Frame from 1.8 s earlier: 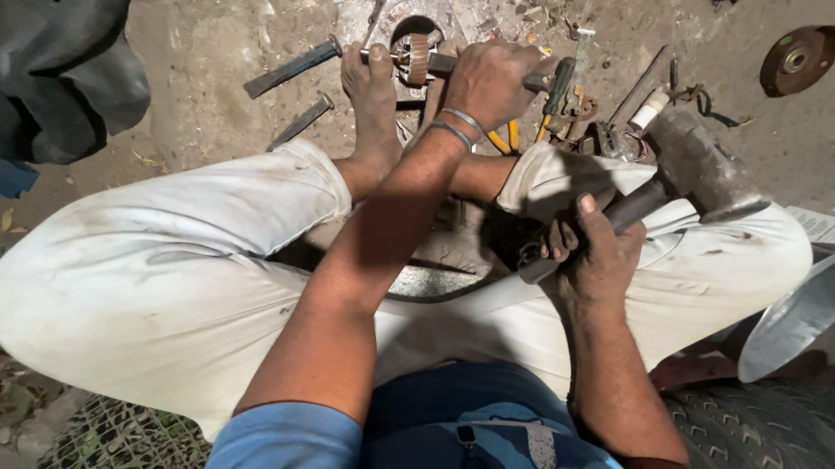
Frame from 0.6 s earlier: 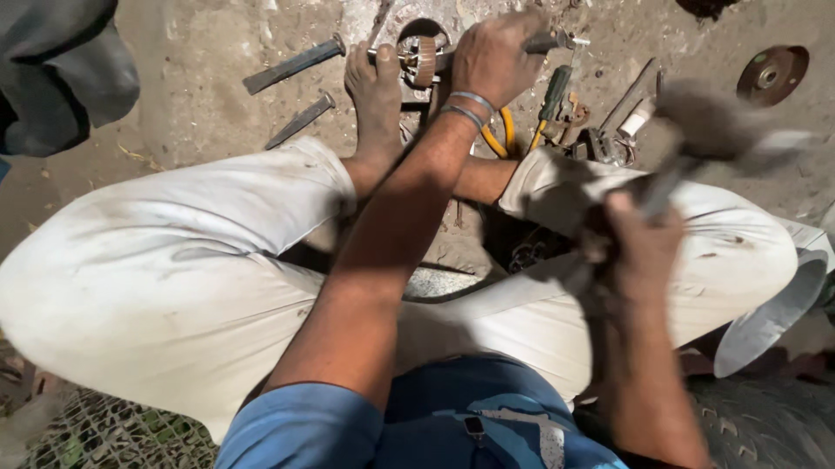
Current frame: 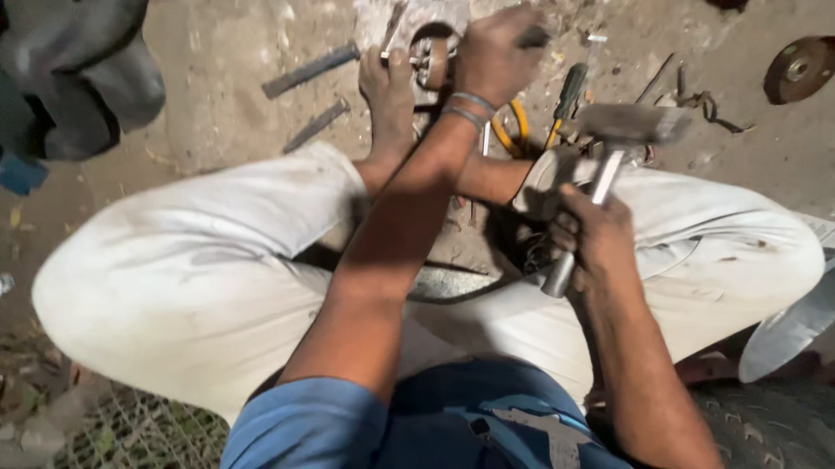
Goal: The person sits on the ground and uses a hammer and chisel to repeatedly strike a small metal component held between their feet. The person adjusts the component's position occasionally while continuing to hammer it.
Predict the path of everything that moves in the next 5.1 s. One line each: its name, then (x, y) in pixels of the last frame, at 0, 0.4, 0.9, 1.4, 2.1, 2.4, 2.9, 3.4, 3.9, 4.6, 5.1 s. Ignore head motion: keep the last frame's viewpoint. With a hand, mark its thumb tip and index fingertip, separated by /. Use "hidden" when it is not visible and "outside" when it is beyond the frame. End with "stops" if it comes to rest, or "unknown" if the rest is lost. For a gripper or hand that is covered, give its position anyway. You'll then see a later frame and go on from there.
steel sledge hammer with metal handle: (613, 159) (610, 158) (610, 160) (603, 160) (604, 139) (604, 129) (786, 211) (577, 157) (567, 161) (553, 143) (556, 148)
dark steel chisel: (502, 43) (505, 70) (506, 68) (506, 65) (507, 59) (501, 64) (498, 60) (497, 77) outside hidden hidden
small ribbed motor rotor with shaft: (436, 63) (436, 63) (436, 63) (436, 63) (436, 63) (436, 63) (436, 63) (436, 63) (436, 63) (414, 45) (425, 49)
left hand: (540, 45)/(538, 28) (539, 80)/(549, 56) (540, 70)/(550, 50) (542, 69)/(546, 48) (535, 65)/(540, 38) (531, 54)/(534, 39) (526, 63)/(531, 45) (527, 75)/(534, 72) (421, 0)/outside (407, 44)/(407, 1) (429, 10)/(416, 8)
right hand: (565, 183)/(574, 198) (561, 187)/(569, 202) (562, 190)/(570, 205) (559, 192)/(564, 206) (778, 203)/(770, 214) (560, 149)/(566, 164) (722, 215)/(726, 210) (531, 204)/(539, 205) (527, 198)/(529, 207) (519, 171)/(519, 177) (522, 173)/(526, 181)

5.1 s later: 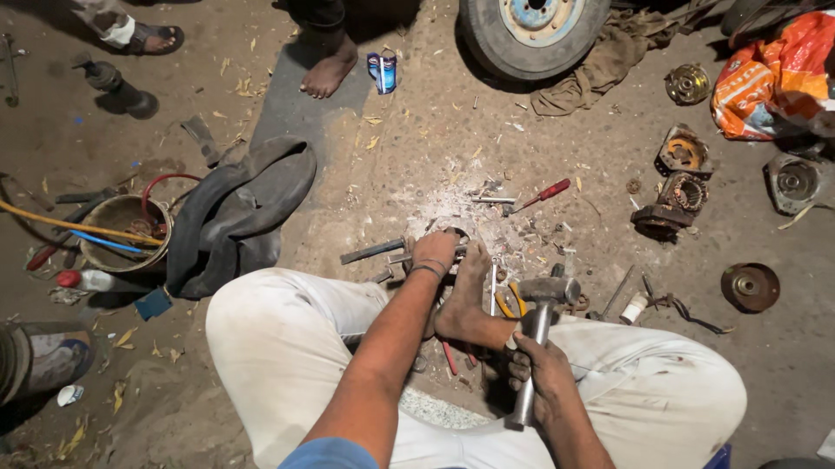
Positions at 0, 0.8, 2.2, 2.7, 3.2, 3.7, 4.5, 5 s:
left hand: (458, 236)/(451, 236) (459, 240)/(455, 239) (460, 239)/(455, 239) (464, 240)/(457, 239) (461, 244)/(458, 240) (463, 243)/(457, 239) (463, 240)/(460, 240) (535, 281)/(542, 275)
right hand: (517, 335)/(523, 344) (517, 334)/(521, 343) (513, 335)/(518, 345) (517, 334)/(520, 342) (516, 335)/(521, 341) (513, 335)/(520, 344) (520, 346)/(529, 363) (524, 351)/(530, 359)

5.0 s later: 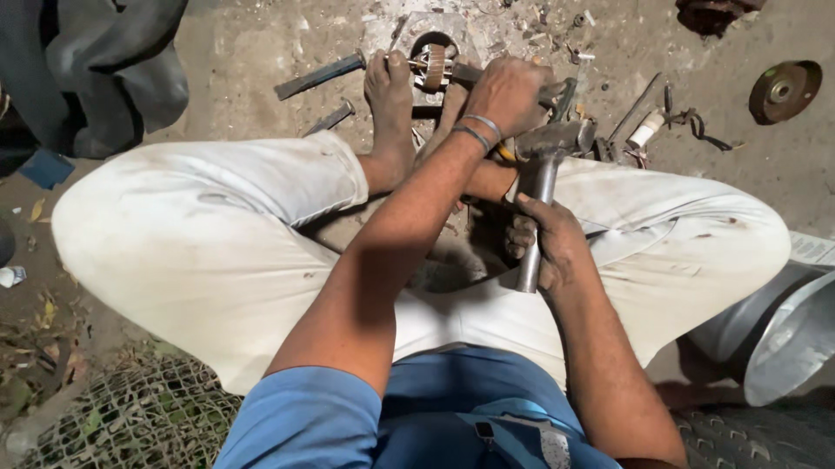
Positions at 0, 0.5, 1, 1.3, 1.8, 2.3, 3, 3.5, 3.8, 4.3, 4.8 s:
dark steel chisel: (509, 82) (500, 83) (500, 82) (499, 82) (508, 60) (507, 63) (508, 66) (510, 63) (510, 74) stops
left hand: (535, 99)/(545, 90) (527, 98)/(541, 80) (524, 89)/(537, 79) (525, 90)/(539, 76) (538, 64)/(542, 44) (537, 69)/(542, 46) (536, 72)/(543, 48) (545, 70)/(544, 49) (535, 78)/(538, 75) (536, 78)/(539, 60) (536, 80)/(541, 67)

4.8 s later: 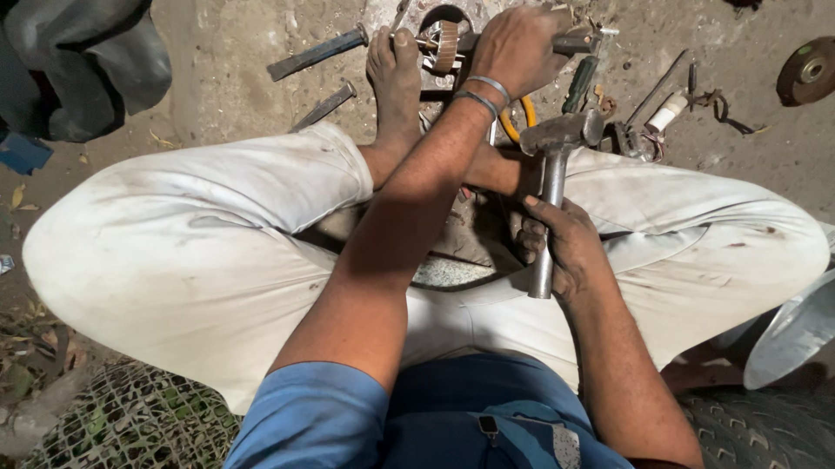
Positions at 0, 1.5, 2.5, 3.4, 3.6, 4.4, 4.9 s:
steel sledge hammer with metal handle: (553, 165) (551, 168) (527, 167) (605, 178) (602, 178) (784, 252) (635, 158)
dark steel chisel: (524, 44) (526, 45) (497, 17) (520, 53) (519, 54) (523, 43) (516, 54)
left hand: (554, 54)/(560, 39) (552, 53)/(557, 31) (542, 25)/(541, 7) (555, 55)/(559, 46) (553, 58)/(561, 40) (550, 46)/(554, 23) (547, 63)/(552, 51)
right hand: (529, 200)/(531, 201) (527, 202)/(528, 204) (508, 175)/(509, 172) (561, 180)/(563, 200) (560, 180)/(560, 199) (718, 201)/(727, 211) (582, 167)/(585, 177)

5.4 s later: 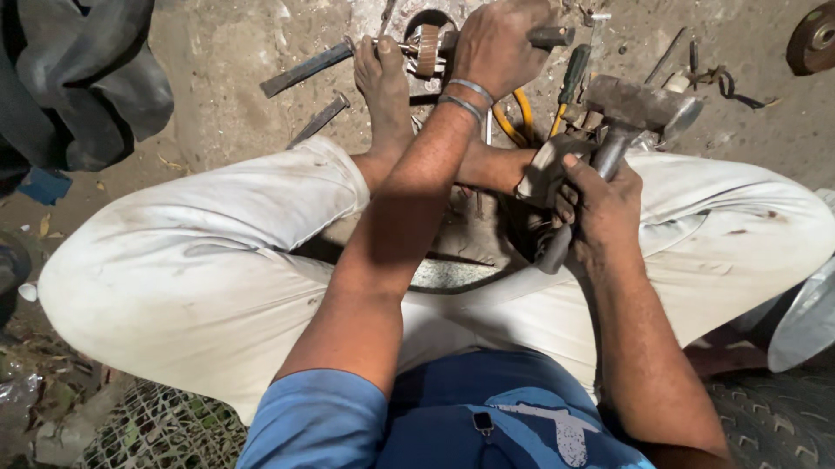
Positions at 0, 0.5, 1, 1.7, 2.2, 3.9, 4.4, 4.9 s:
steel sledge hammer with metal handle: (616, 141) (624, 142) (613, 81) (610, 109) (618, 142) (599, 158) stops
dark steel chisel: (508, 39) (504, 37) (505, 36) (492, 28) hidden hidden (501, 40) (507, 24)
left hand: (542, 36)/(546, 24) (535, 36)/(541, 20) (532, 36)/(536, 14) (522, 34)/(521, 1) unknown
right hand: (571, 158)/(571, 158) (577, 156)/(588, 165) (610, 80)/(612, 91) (557, 127)/(570, 125) (572, 159)/(575, 163) (559, 180)/(560, 185) (564, 181)/(573, 190) (562, 182)/(571, 191)

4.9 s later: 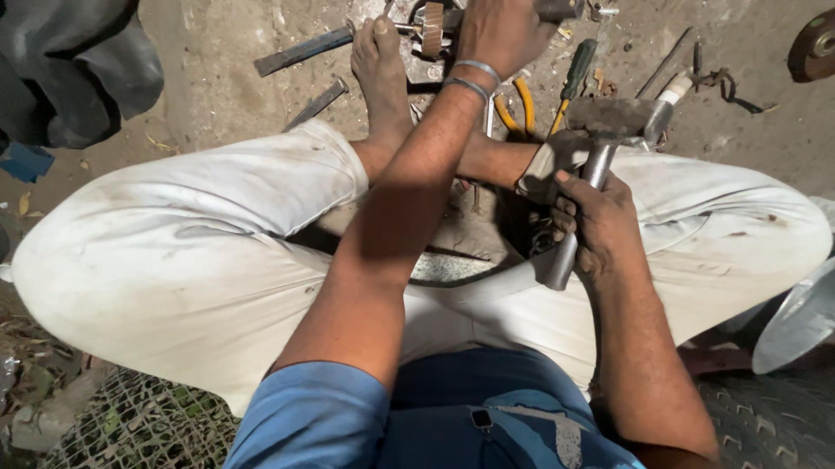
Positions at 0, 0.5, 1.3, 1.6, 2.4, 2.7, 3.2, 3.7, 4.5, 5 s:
steel sledge hammer with metal handle: (600, 152) (824, 210) outside (811, 139) (806, 119) (802, 114) (774, 111) (827, 208) (605, 137) (605, 142)
dark steel chisel: (514, 13) outside (517, 4) (514, 19) (514, 17) (517, 16) (515, 14) (522, 21) (413, 8) (417, 6)
left hand: (547, 20)/(540, 10) outside (539, 9)/outside (545, 18)/outside (544, 15)/outside (548, 15)/outside (538, 23)/outside (548, 25)/outside (450, 14)/outside (445, 18)/outside
right hand: (564, 176)/(573, 186) (773, 133)/(793, 136) (823, 90)/(819, 120) (803, 98)/(760, 135) (758, 108)/(749, 135) (736, 107)/(736, 137) (705, 81)/(727, 76) (814, 156)/(809, 170) (571, 146)/(575, 153) (570, 156)/(571, 162)

